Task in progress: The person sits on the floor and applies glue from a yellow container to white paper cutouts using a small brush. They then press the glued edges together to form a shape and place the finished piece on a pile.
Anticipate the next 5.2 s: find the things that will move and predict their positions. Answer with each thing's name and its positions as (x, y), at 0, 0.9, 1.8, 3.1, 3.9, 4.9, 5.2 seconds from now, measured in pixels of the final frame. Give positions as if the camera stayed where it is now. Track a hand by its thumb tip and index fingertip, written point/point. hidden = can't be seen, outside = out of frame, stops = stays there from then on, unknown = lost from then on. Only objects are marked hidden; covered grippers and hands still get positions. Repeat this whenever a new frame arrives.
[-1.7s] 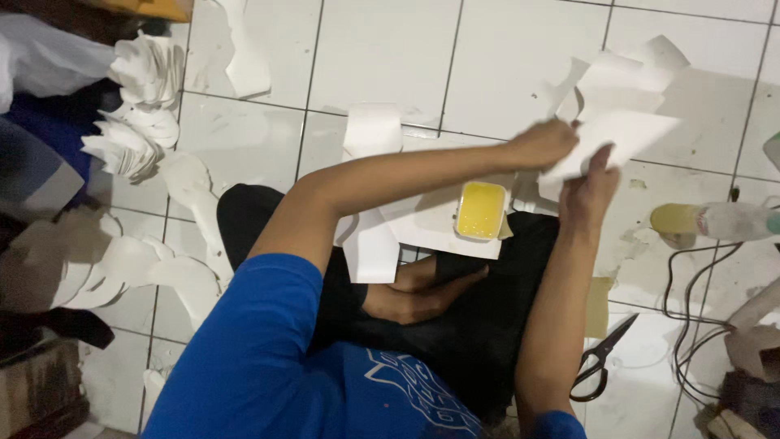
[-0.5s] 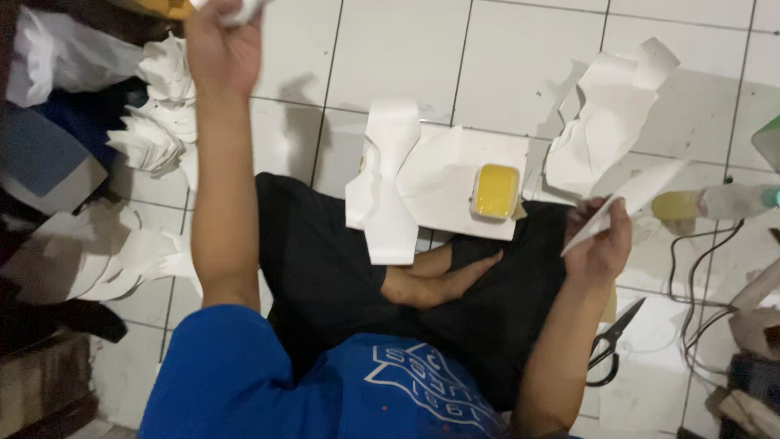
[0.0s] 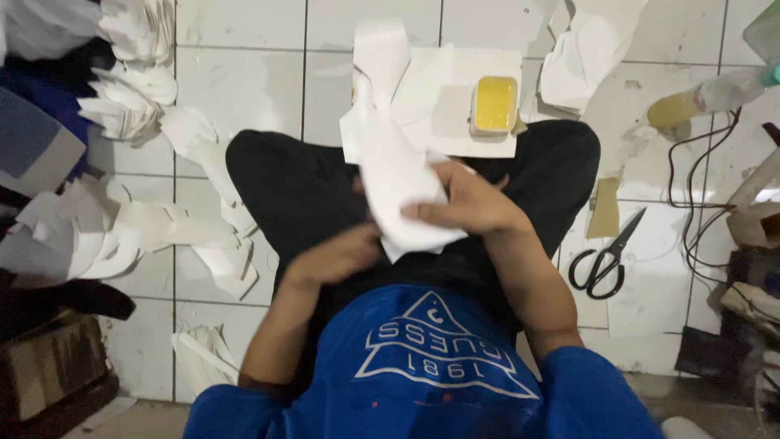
white leaf-shaped paper cutout: (402, 183) (509, 179) (519, 178) (513, 189) (477, 232) (448, 236) (435, 244)
long wavy white paper cutout: (396, 244) (361, 139) (385, 156) (415, 164) (420, 169) (454, 172) (444, 175)
left hand: (378, 238)/(405, 228) (352, 172)/(354, 142) (410, 198)/(431, 158) (432, 212)/(449, 202) (428, 235)/(411, 215) (432, 231)/(414, 217) (429, 227)/(426, 214)
right hand: (398, 214)/(385, 193) (492, 208)/(498, 199) (478, 198)/(505, 178) (468, 211)/(499, 197) (447, 232)/(453, 226) (451, 237)/(460, 243) (453, 235)/(463, 233)

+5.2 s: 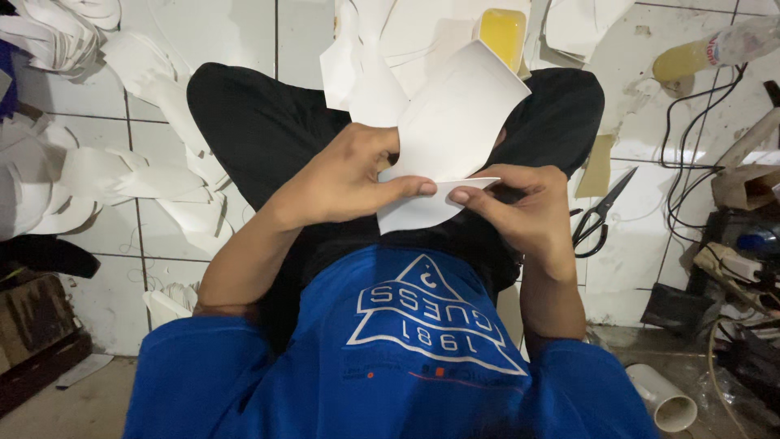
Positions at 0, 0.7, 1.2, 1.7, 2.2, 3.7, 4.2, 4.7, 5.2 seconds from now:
white leaf-shaped paper cutout: (433, 202) (454, 173) (448, 178) (460, 141) (497, 151) (480, 135) (469, 120) (475, 112) (460, 94)
long wavy white paper cutout: (453, 122) (462, 128) (452, 139) (444, 103) (473, 97) (432, 128) (422, 164) (429, 171) (430, 161)
left hand: (429, 183)/(425, 168) (438, 181)/(431, 156) (441, 183)/(439, 142) (438, 166)/(425, 135) (431, 160)/(425, 176) (442, 155)/(411, 161) (442, 122)/(397, 138) (443, 115)/(417, 122) (458, 138)/(443, 93)
right hand: (452, 192)/(462, 190) (452, 178)/(465, 181) (468, 164)/(480, 172) (523, 156)/(481, 146) (575, 106)/(537, 117) (464, 148)/(482, 119) (478, 149)/(477, 114) (472, 163)/(499, 122) (462, 153)/(479, 137)

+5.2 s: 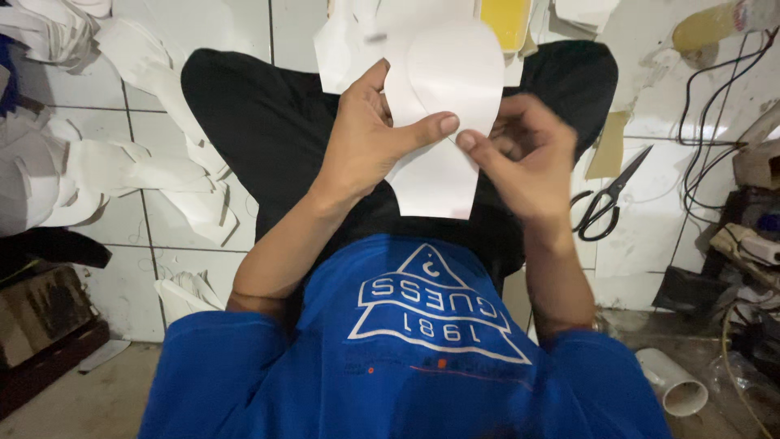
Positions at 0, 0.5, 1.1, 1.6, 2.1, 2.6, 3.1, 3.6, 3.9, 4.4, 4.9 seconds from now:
white leaf-shaped paper cutout: (457, 73) (471, 79) (507, 95) (481, 105) (495, 98) (484, 108) (449, 89) (447, 96) (449, 91) (448, 100) (440, 99)
long wavy white paper cutout: (427, 146) (432, 73) (467, 68) (444, 70) (477, 56) (467, 61) (416, 64) (414, 63) (414, 56) (415, 58) (407, 57)
left hand: (454, 122)/(438, 73) (447, 109)/(448, 104) (459, 127)/(441, 122) (443, 111)/(431, 115) (451, 141)/(425, 137) (444, 139)/(409, 142) (437, 123)/(410, 138) (424, 121)/(381, 141) (430, 126)/(381, 146) (415, 129)/(400, 133) (414, 136)/(398, 142)
right hand: (461, 136)/(479, 119) (447, 149)/(464, 115) (435, 148)/(464, 106) (427, 156)/(449, 119) (468, 141)/(485, 119) (517, 107)/(517, 121) (464, 107)/(484, 99) (478, 122)/(481, 99) (446, 134)/(462, 85) (485, 131)/(476, 90) (463, 130)/(469, 127)

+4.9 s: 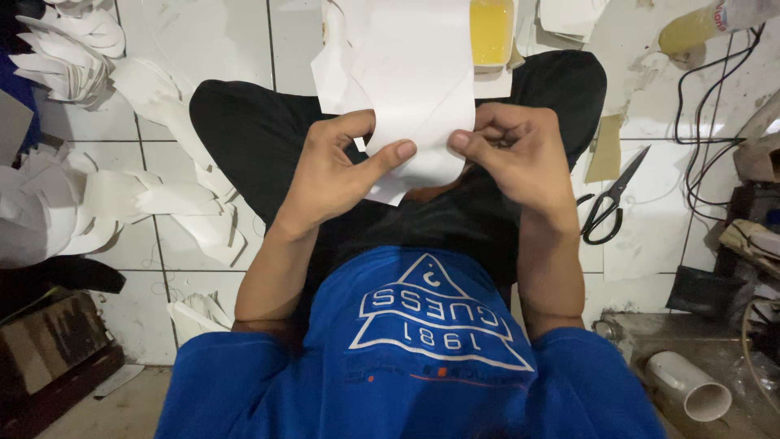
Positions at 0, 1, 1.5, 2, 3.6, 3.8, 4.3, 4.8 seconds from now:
white leaf-shaped paper cutout: (429, 110) (446, 99) (470, 124) (442, 106) hidden outside stops
long wavy white paper cutout: (396, 73) (425, 59) (442, 82) (404, 130) hidden outside stops
small rolled beige glue applicator: (517, 60) (517, 60) (517, 60) (517, 60) (517, 60) (517, 60) (522, 52) (532, 41)
left hand: (407, 146)/(392, 153) (416, 148)/(382, 164) (435, 161)/(390, 164) (425, 135)/(409, 143) (315, 88)/(320, 82) (328, 72)/(327, 70) (421, 68)/(419, 61) (476, 71)/(467, 55)
right hand: (454, 138)/(460, 135) (485, 105)/(487, 119) (436, 112)/(457, 91) (431, 134)/(447, 111) unknown

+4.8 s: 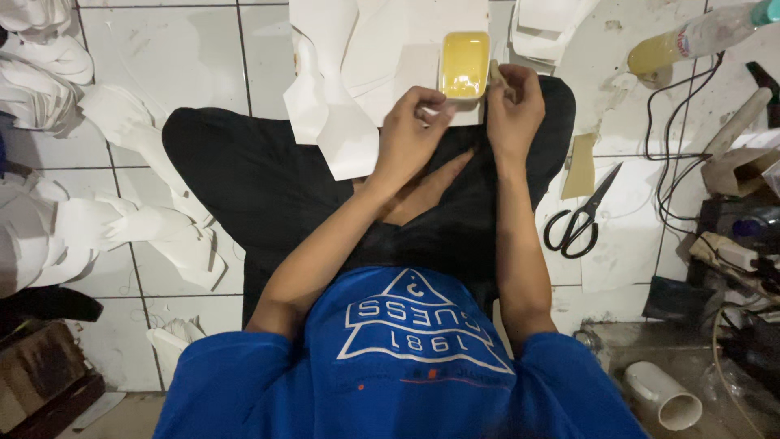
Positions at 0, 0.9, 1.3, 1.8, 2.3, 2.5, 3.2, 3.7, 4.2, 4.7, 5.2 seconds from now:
small rolled beige glue applicator: (500, 79) (519, 101) (488, 131) (491, 143) (485, 139) (475, 143) (485, 142) (472, 140) (495, 135) (558, 78) (509, 53)
left hand: (446, 109)/(437, 93) (493, 123)/(478, 85) (495, 140)/(487, 124) (474, 139)/(480, 135) (474, 144)/(477, 140) (463, 143)/(471, 140) (473, 157)/(479, 145) (467, 162)/(474, 140) (477, 159)/(484, 127) (354, 86)/(332, 62) (344, 70)/(312, 62)
right hand: (503, 85)/(502, 74) (524, 112)/(536, 101) (486, 151)/(506, 134) (510, 138)/(510, 136) (487, 144)/(501, 144) (484, 160)/(488, 150) (479, 143)/(505, 139) (469, 160)/(475, 151) (488, 135)/(504, 121) (547, 72)/(552, 62) (500, 60)/(503, 45)

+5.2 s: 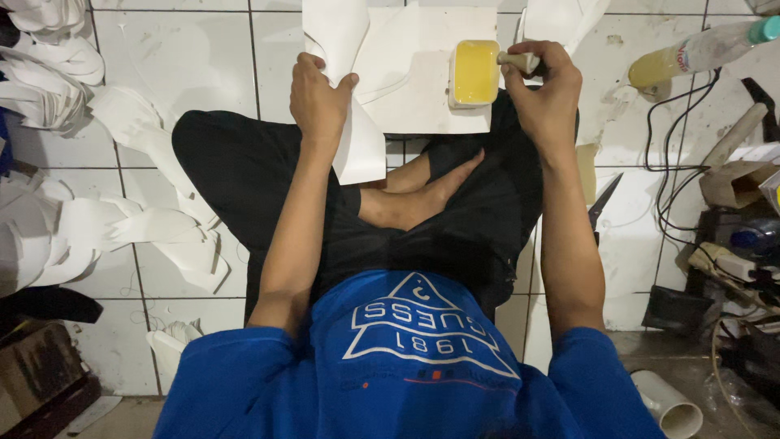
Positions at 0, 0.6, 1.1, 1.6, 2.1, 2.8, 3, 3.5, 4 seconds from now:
small rolled beige glue applicator: (519, 61) (500, 66) (494, 62) (492, 63) (480, 64) (502, 88) (488, 104) (482, 119) (499, 105)
white leaf-shaped paper cutout: (385, 54) (403, 46) (405, 38) (370, 50) (356, 106) (359, 111) (359, 110) (370, 105) (387, 111)
left hand: (354, 75)/(323, 66) (400, 49)/(389, 35) (403, 50)/(392, 21) (369, 36)/(368, 9) (362, 103)/(363, 90) (364, 107)/(365, 95) (366, 107)/(363, 99) (371, 97)/(374, 95) (393, 103)/(400, 101)
right hand: (509, 67)/(513, 54) (489, 68)/(491, 59) (490, 66)/(487, 58) (489, 71)/(485, 62) (483, 68)/(476, 65) (493, 100)/(490, 87) (483, 110)/(484, 95) (489, 124)/(485, 112) (492, 104)/(498, 100)

